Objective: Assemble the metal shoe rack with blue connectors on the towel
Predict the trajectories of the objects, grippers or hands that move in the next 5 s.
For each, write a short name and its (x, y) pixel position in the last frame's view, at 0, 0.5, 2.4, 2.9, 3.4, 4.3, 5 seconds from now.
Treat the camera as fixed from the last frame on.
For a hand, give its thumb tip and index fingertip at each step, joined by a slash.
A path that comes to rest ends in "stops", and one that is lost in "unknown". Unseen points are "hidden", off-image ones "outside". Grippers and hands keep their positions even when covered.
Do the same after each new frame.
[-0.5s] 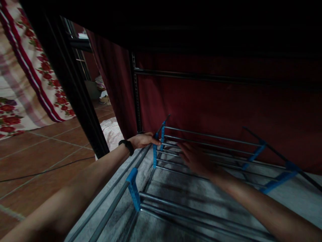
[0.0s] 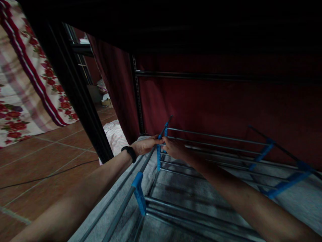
metal shoe rack with blue connectors: (206, 190) (206, 191) (215, 194) (223, 209) (230, 225) (242, 241) (235, 232)
left hand: (167, 143)/(168, 140) (165, 137)/(167, 140) (165, 136)/(165, 139) unknown
right hand: (162, 147)/(162, 142) (161, 146)/(162, 144) (175, 162)/(169, 154) outside/(241, 219) (213, 217)/(204, 200) unknown

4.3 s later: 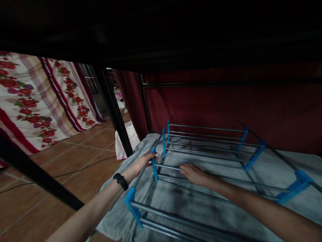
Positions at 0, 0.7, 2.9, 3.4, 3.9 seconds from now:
metal shoe rack with blue connectors: (206, 173) (206, 173) (204, 167) (203, 173) (204, 170)

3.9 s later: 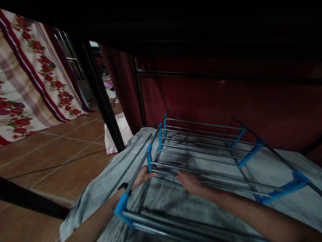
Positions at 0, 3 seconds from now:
thin metal shelf rod: (196, 185) (201, 192)
right hand: (177, 178)/(178, 180) (190, 183)/(185, 175)

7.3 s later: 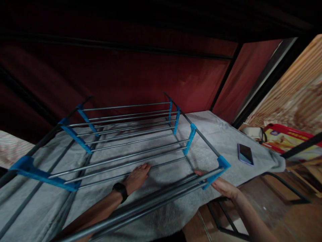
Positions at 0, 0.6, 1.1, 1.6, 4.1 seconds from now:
thin metal shelf rod: (139, 169) (138, 170) (132, 173) (134, 172) (136, 170)
left hand: (145, 174)/(152, 169) (142, 175)/(155, 167) (142, 172)/(150, 168) (147, 168)/(152, 165) (139, 173)/(145, 171)
right hand: (204, 176)/(196, 174) (193, 162)/(192, 160) (187, 157)/(187, 157) (184, 155)/(184, 154) (161, 206)/(155, 193)

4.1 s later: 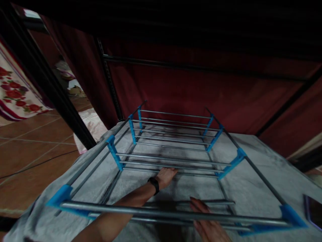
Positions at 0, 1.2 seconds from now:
left hand: (172, 176)/(177, 176) (60, 193)/(70, 190)
right hand: (193, 221)/(186, 204) (183, 177)/(178, 175)

